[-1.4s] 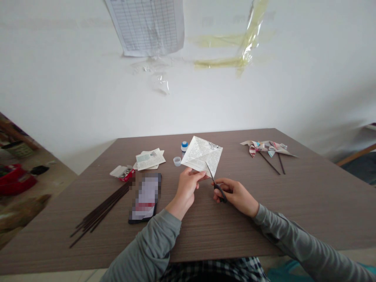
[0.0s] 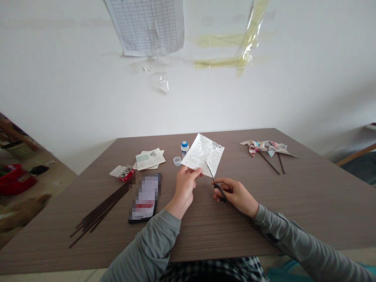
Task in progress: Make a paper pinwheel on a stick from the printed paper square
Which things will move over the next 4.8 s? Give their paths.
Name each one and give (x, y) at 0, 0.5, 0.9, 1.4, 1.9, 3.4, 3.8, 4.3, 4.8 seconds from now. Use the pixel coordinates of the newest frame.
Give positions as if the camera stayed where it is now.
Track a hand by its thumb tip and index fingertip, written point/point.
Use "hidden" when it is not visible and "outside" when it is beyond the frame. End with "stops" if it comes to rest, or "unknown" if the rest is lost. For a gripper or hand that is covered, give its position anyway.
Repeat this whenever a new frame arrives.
printed paper square: (203, 154) (202, 154) (204, 156) (204, 156) (201, 154) (207, 167) (208, 165) (207, 165) (207, 171)
black scissors: (215, 183) (215, 183) (215, 182) (215, 182) (216, 186) (225, 163) (227, 163) stops
left hand: (204, 168)/(198, 167) (205, 168)/(199, 166) (206, 169)/(199, 166) (205, 170)/(200, 166) (202, 168)/(197, 165) (199, 171)/(195, 172) (202, 172)/(198, 174) (201, 171)/(195, 174) (199, 173)/(195, 175)
right hand: (207, 191)/(210, 187) (207, 191)/(210, 187) (208, 190)/(210, 186) (208, 190)/(210, 187) (209, 194)/(211, 190) (217, 170)/(222, 163) (218, 169)/(223, 162) (217, 169)/(223, 163) (220, 166)/(226, 161)

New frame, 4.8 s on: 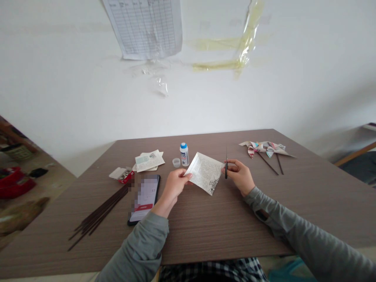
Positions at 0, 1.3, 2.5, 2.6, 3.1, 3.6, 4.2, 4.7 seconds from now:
printed paper square: (205, 172) (204, 162) (187, 153) stops
black scissors: (226, 164) (228, 160) (208, 181) (207, 184) stops
left hand: (197, 175)/(192, 177) (204, 177)/(198, 178) (192, 167)/(187, 169) stops
right hand: (217, 168)/(223, 163) (219, 165)/(226, 160) (204, 186)/(201, 185) (203, 188)/(200, 187) (201, 192)/(198, 190) stops

